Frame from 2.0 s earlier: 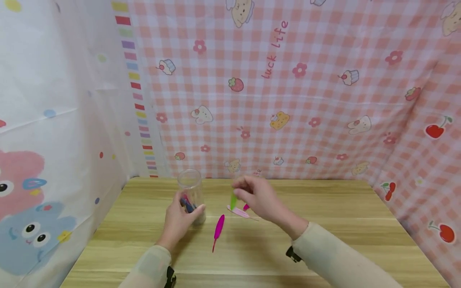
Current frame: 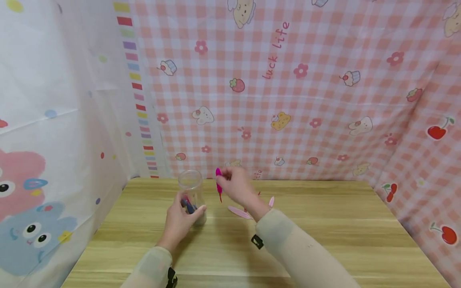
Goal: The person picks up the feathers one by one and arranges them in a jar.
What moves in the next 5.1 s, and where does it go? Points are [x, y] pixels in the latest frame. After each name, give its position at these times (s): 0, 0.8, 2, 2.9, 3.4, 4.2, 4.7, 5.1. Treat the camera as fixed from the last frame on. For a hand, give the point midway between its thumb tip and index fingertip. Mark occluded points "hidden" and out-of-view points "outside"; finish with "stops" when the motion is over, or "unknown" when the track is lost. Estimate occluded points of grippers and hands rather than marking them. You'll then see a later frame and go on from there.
magenta feather: [219, 182] [187, 198] [187, 198] [187, 198] hidden hidden hidden hidden
pale pink feather: [240, 213] [240, 213] [233, 212] [192, 148] [187, 199] stops
right hand: [215, 178] [209, 171] [237, 211] [193, 149] [227, 165] [267, 196] [268, 199] [269, 195]

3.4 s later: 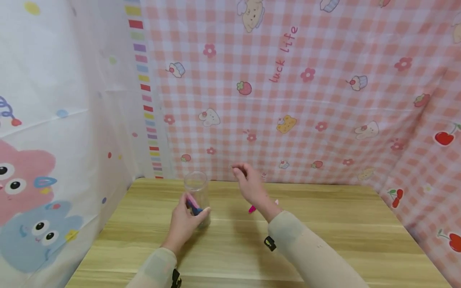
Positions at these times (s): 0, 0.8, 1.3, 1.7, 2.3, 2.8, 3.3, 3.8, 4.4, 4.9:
pale pink feather: [277, 202] [273, 211] [275, 214] [273, 214] [274, 211] [264, 208] [259, 211] [253, 190] [203, 169] hidden
right hand: [232, 167] [271, 199] [272, 201] [273, 197] [273, 206] [266, 210] [261, 212] [248, 189] [203, 164] [254, 187]

